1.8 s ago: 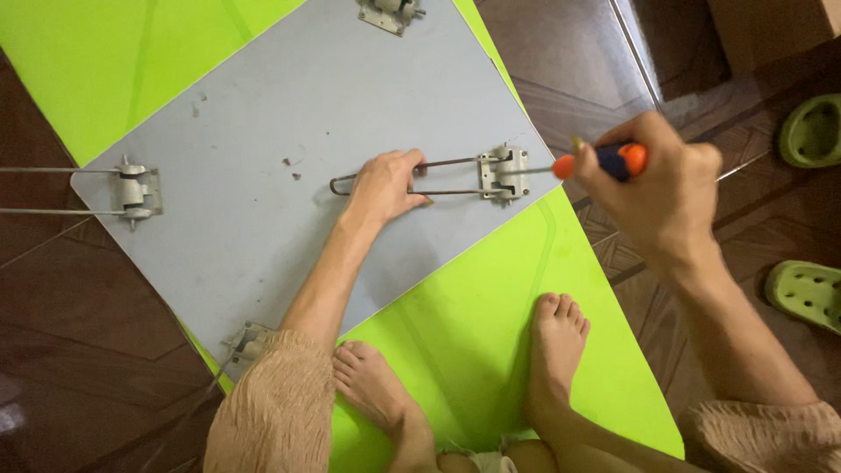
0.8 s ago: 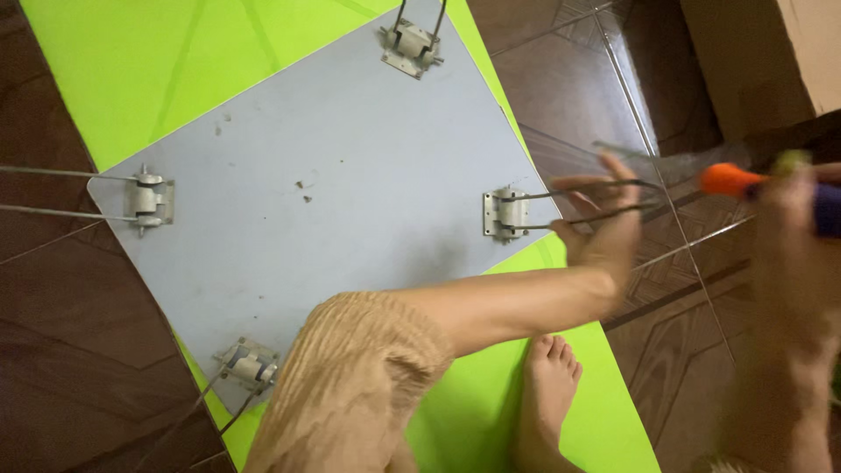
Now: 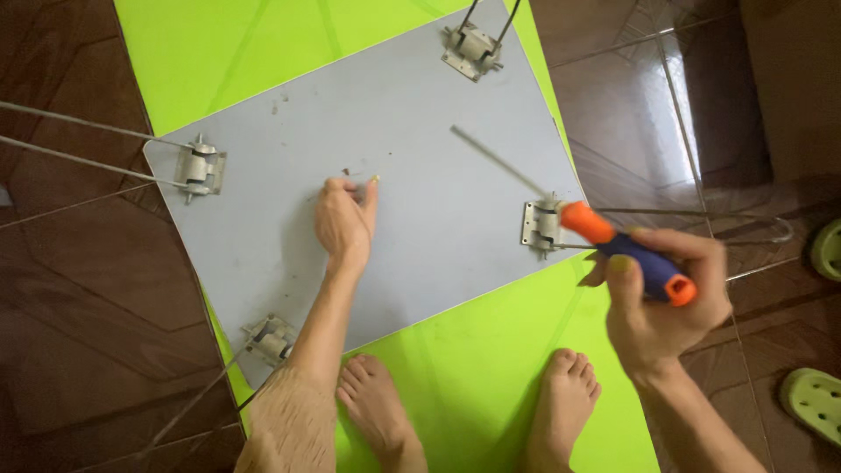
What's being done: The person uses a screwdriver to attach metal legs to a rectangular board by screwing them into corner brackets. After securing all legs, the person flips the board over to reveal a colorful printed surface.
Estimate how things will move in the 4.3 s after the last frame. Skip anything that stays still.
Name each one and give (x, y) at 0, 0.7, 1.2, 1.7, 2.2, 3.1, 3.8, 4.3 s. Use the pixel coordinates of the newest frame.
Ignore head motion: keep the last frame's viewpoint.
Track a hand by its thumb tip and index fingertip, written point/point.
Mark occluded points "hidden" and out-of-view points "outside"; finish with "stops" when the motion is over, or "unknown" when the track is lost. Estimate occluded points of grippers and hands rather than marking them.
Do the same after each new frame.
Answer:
orange and blue screwdriver: (576, 217) (553, 231) (563, 241) (622, 260) (623, 249) (583, 201) (573, 185) (554, 176)
small metal screw: (355, 185) (327, 186) (360, 190) (427, 221) (449, 230) (529, 200) hidden hidden
left hand: (373, 183)/(352, 186) (335, 195)/(315, 183) (357, 192)/(356, 182) (427, 233)/(423, 214) (440, 244)/(439, 226) (471, 205)/(474, 188) (540, 200)/(541, 175) (551, 187)/(559, 169)
right hand: (623, 249)/(646, 241) (595, 253)/(615, 250) (627, 253)/(632, 252) (718, 263)/(692, 283) (723, 236)/(692, 254) (599, 186)/(626, 191) (579, 164)/(615, 170) (586, 180)/(590, 156)

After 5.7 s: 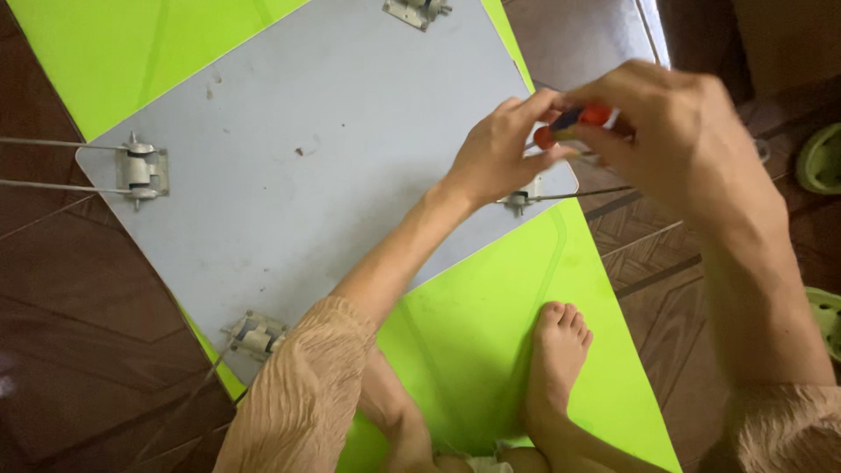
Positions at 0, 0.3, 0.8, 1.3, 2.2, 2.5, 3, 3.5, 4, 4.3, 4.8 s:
orange and blue screwdriver: (548, 135) (544, 140) (547, 137) (543, 134) (546, 134) (544, 131) (545, 138) (574, 147) (558, 192) (566, 185) (626, 177)
small metal screw: (300, 151) (300, 151) (300, 151) (300, 151) (300, 151) (300, 151) (300, 151) (300, 151) (312, 155) (337, 148) (410, 211)
left hand: (566, 152)/(563, 108) (575, 152)/(548, 127) (563, 151)/(551, 121) (554, 150)/(550, 129) (555, 148)/(550, 126) (555, 144)/(542, 127) (548, 158)/(544, 136) (425, 140)/(411, 122) (318, 159)/(304, 152) (342, 160)/(339, 146) (422, 223)/(408, 197)
right hand: (579, 136)/(576, 103) (566, 104)/(607, 109) (563, 115)/(607, 106) (575, 139)/(566, 101) (577, 135)/(579, 102) (566, 131)/(610, 108) (562, 143)/(564, 102) (613, 128)/(628, 96) (637, 168)/(655, 152) (683, 171)/(672, 152) (724, 178)/(694, 166)

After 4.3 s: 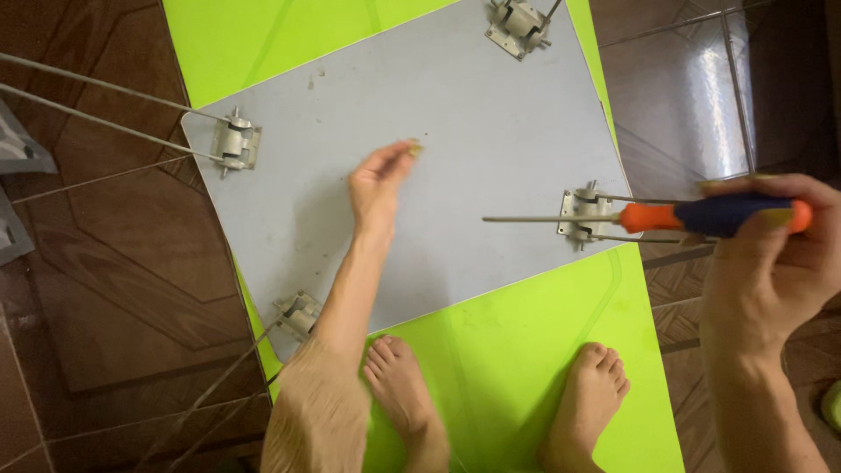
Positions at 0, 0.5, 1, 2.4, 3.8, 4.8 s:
orange and blue screwdriver: (639, 217) (702, 219) (709, 222) (723, 233) (612, 214) (610, 213)
small metal screw: (413, 147) (491, 212) (502, 205) (570, 233) hidden hidden
left hand: (412, 159)/(411, 146) (490, 229)/(483, 201) (495, 220)/(495, 187) (535, 203)/(533, 148) (615, 234)/(618, 194) (618, 237)/(631, 199)
right hand: (769, 221)/(757, 202) (810, 235)/(776, 219) (820, 251)/(773, 237) (791, 201)/(791, 195) (614, 198)/(652, 176) (641, 218)/(661, 193)

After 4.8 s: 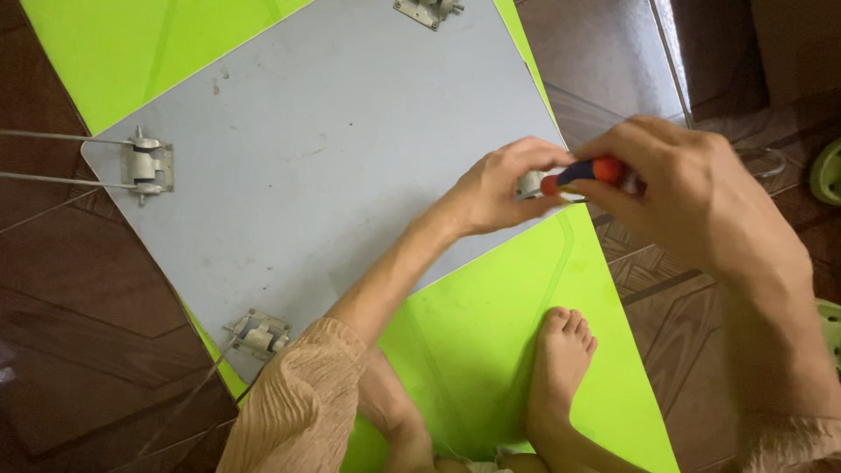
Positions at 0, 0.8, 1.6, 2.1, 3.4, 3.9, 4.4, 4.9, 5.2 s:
orange and blue screwdriver: (553, 184) (551, 184) (561, 171) (563, 176) (555, 181) (562, 177) (781, 99) (645, 169) (626, 165)
left hand: (566, 206)/(573, 166) (575, 200)/(554, 176) (570, 182)/(548, 166) (569, 192)/(566, 164) (560, 199)/(552, 174) (553, 200)/(545, 180) (514, 172)/(506, 139) (506, 194)/(506, 174) (500, 192)/(500, 176)
right hand: (581, 186)/(598, 158) (563, 168)/(598, 164) (549, 162)/(592, 150) (583, 154)/(617, 146) (591, 188)/(583, 153) (560, 186)/(602, 166) (571, 311)/(577, 297) (644, 195)/(663, 168) (625, 195)/(644, 162)

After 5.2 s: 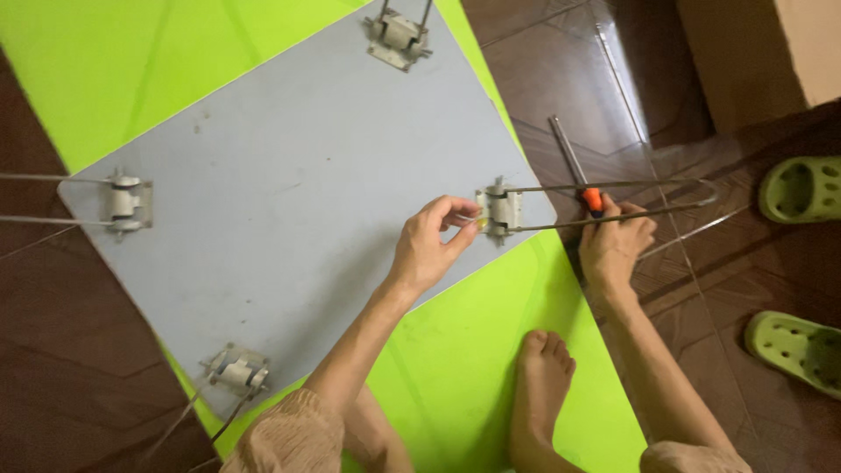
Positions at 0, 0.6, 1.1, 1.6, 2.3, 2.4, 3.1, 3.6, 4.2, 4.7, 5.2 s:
orange and blue screwdriver: (591, 197) (590, 180) stops
metal hairpin leg: (611, 204) (618, 206) (486, 191) (412, 211) stops
metal hairpin leg: (407, 9) (407, 9) (407, 9) (407, 9) (407, 9) outside (363, 38) (362, 136) (361, 117) stops
metal hairpin leg: (197, 423) (197, 423) (197, 423) (197, 423) (197, 423) (197, 423) (197, 423) (197, 423) outside (238, 438) (262, 422)
left hand: (474, 225)/(473, 210) (496, 230)/(490, 212) (493, 186)/(490, 159) (366, 207)/(362, 202) outside outside (412, 74)/(375, 53) (372, 176)/(346, 154) outside (265, 395)/(247, 373) (265, 385)/(262, 373)
right hand: (593, 224)/(607, 195) (633, 215)/(567, 200) (490, 201)/(495, 187) (424, 232)/(424, 193) outside outside outside/(406, 31) (378, 87)/(382, 65) (269, 400)/(199, 364) (238, 452)/(192, 456) (236, 465)/(235, 440)

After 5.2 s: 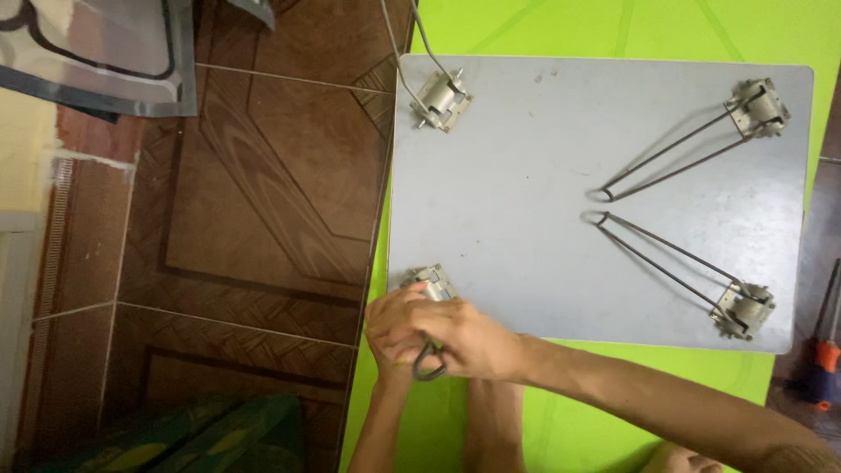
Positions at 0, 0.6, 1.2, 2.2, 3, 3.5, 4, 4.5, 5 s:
metal hairpin leg: (427, 344) (444, 318) (507, 239) (506, 251) stops
metal hairpin leg: (405, 33) (405, 33) (405, 33) outside (519, 149) stops
left hand: (430, 312)/(421, 297) (444, 304)/(427, 283) (474, 275)/(453, 241) (379, 3)/outside (511, 98)/(495, 105) (478, 124)/(463, 104) (395, 179)/(372, 184) (390, 175)/(384, 187) (381, 163)/(381, 176)
right hand: (402, 366)/(407, 344) (426, 330)/(423, 308) (557, 208)/(590, 241) outside (538, 182)/(546, 146) (613, 187)/(639, 159) (823, 241)/(816, 258) (812, 249)/(806, 258) (823, 254)/(820, 252)

